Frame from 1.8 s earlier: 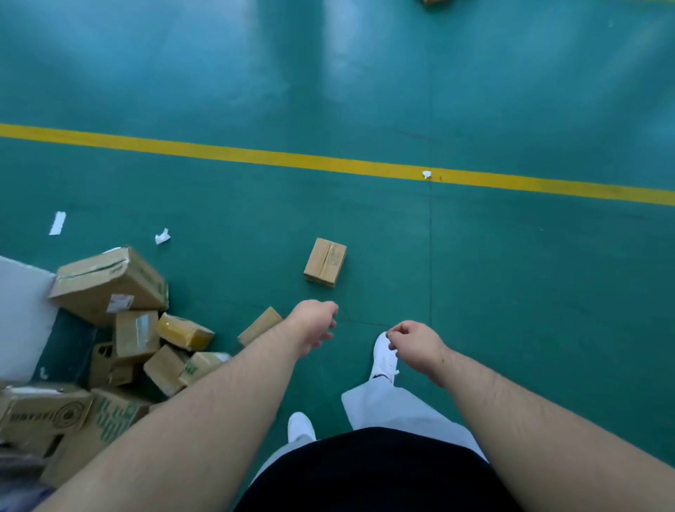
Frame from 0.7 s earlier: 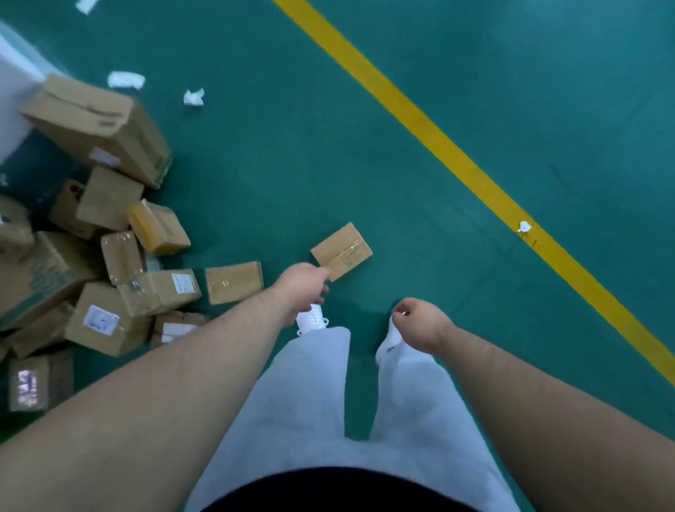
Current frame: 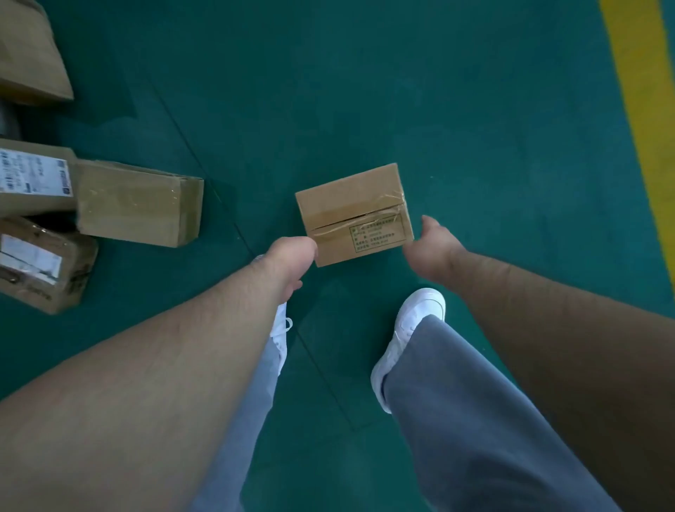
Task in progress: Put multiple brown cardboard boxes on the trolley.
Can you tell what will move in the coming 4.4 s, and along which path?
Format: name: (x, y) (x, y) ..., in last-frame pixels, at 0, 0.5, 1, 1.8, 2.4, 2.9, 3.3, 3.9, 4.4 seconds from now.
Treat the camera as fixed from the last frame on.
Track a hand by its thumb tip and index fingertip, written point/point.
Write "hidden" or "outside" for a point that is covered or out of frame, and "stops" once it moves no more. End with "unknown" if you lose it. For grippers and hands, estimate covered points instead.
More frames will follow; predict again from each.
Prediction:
small brown box with green pattern: (353, 214) (344, 277) hidden hidden hidden hidden hidden hidden outside
left hand: (315, 255)/(311, 250) (301, 261)/(305, 272) unknown
right hand: (414, 242)/(420, 221) (392, 266)/(393, 270) unknown

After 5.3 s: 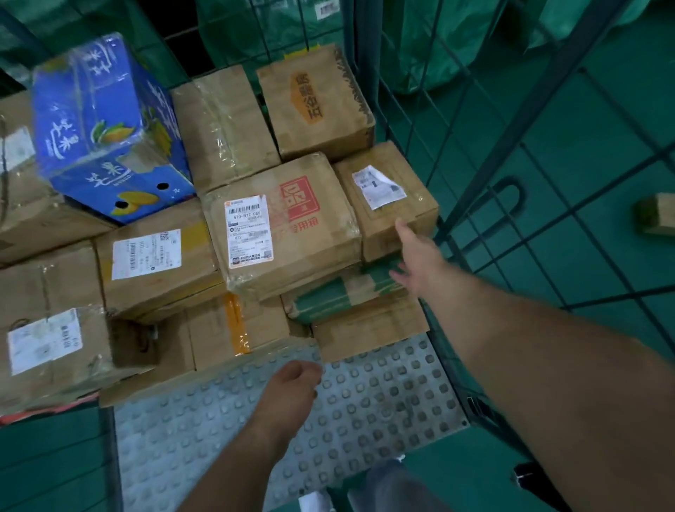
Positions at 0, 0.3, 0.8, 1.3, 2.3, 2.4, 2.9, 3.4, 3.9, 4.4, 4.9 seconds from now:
left hand: (317, 362)/(324, 368) (301, 364)/(309, 370) outside outside outside outside outside outside outside outside outside
right hand: (394, 216)/(396, 235) (378, 262)/(377, 274) outside outside unknown

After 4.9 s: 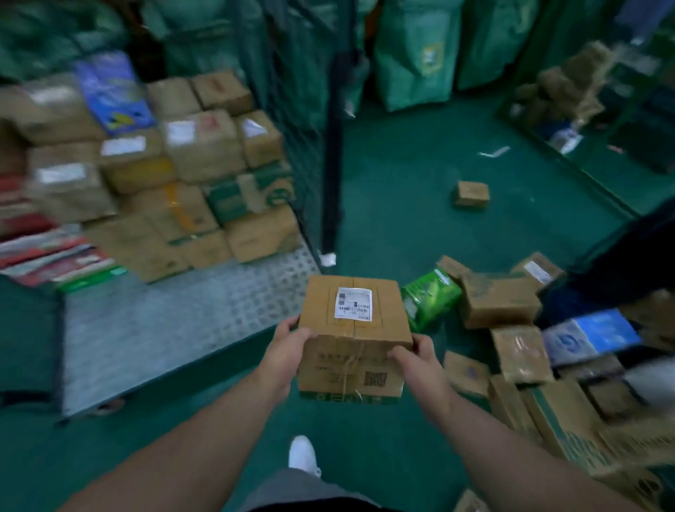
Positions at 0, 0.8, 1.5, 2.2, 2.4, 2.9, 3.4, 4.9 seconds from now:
cube-shaped brown box with white label: (353, 338) (199, 204) (150, 71) (154, 58) (153, 55) (159, 59) stops
left hand: (315, 329)/(308, 319) (156, 198)/(147, 198) (103, 70)/(102, 71) (125, 56)/(114, 55) (123, 53)/(110, 49) (160, 80)/(163, 84) (239, 149)/(243, 156) outside
right hand: (391, 349)/(401, 336) (222, 196)/(225, 183) (158, 70)/(167, 61) (170, 39)/(180, 48) (168, 40)/(178, 48) (181, 77)/(190, 93) (247, 151)/(240, 162) outside

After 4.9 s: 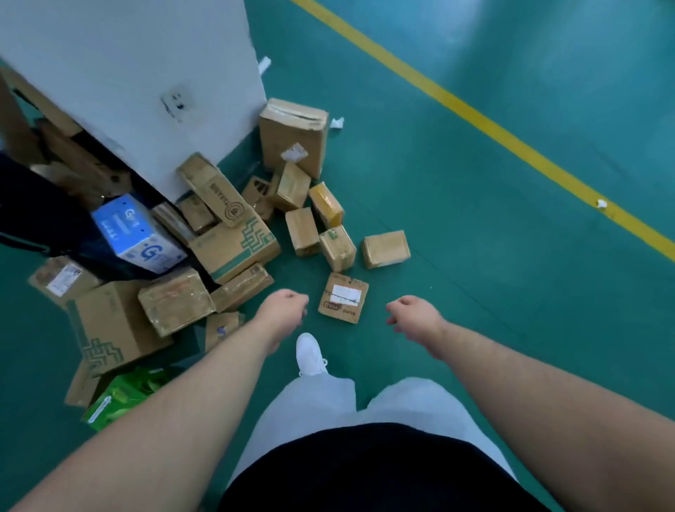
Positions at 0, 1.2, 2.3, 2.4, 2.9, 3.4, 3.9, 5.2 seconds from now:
flat square brown box with black print and red-edged label: (344, 298) (343, 298) (183, 511) outside outside hidden hidden hidden
left hand: (303, 297)/(306, 304) (331, 302)/(322, 305) outside outside outside outside unknown
right hand: (393, 307)/(389, 317) (354, 310)/(362, 315) (230, 453)/(236, 429) outside/(202, 511) outside outside unknown

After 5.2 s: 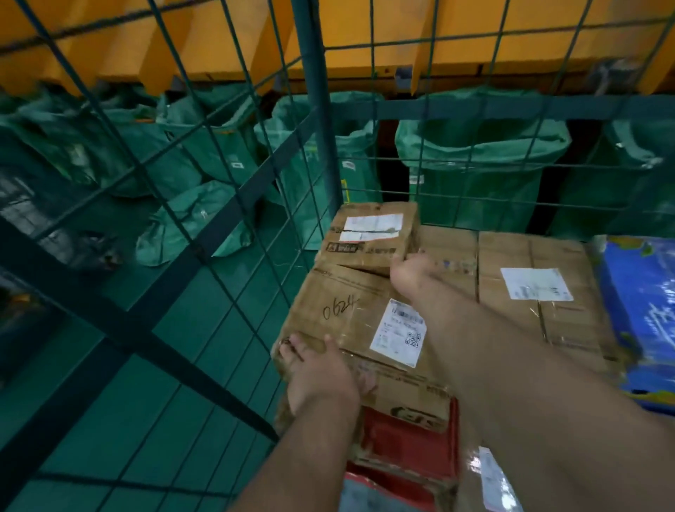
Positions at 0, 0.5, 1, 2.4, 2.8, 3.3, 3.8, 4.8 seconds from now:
left hand: (369, 374)/(324, 325) (371, 370)/(322, 324) outside unknown
right hand: (398, 250)/(400, 264) (417, 337)/(444, 310) outside unknown

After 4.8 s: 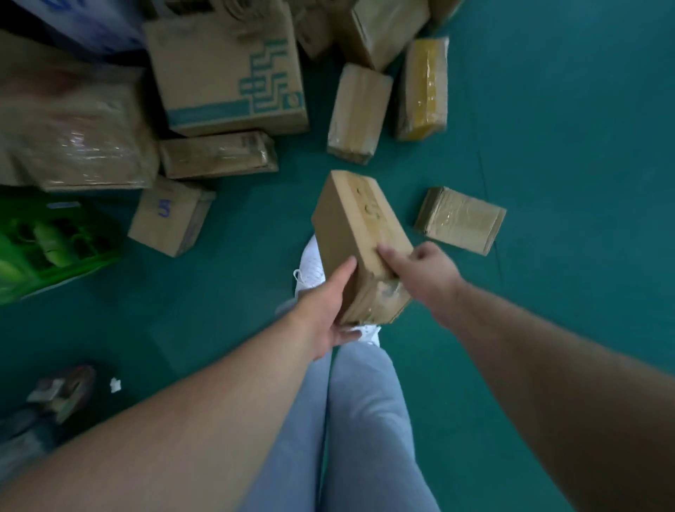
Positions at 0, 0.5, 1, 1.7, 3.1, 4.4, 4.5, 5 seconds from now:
long narrow brown box with white label: (362, 245) (123, 410) outside outside outside outside outside hidden
left hand: (360, 255)/(360, 280) outside unknown

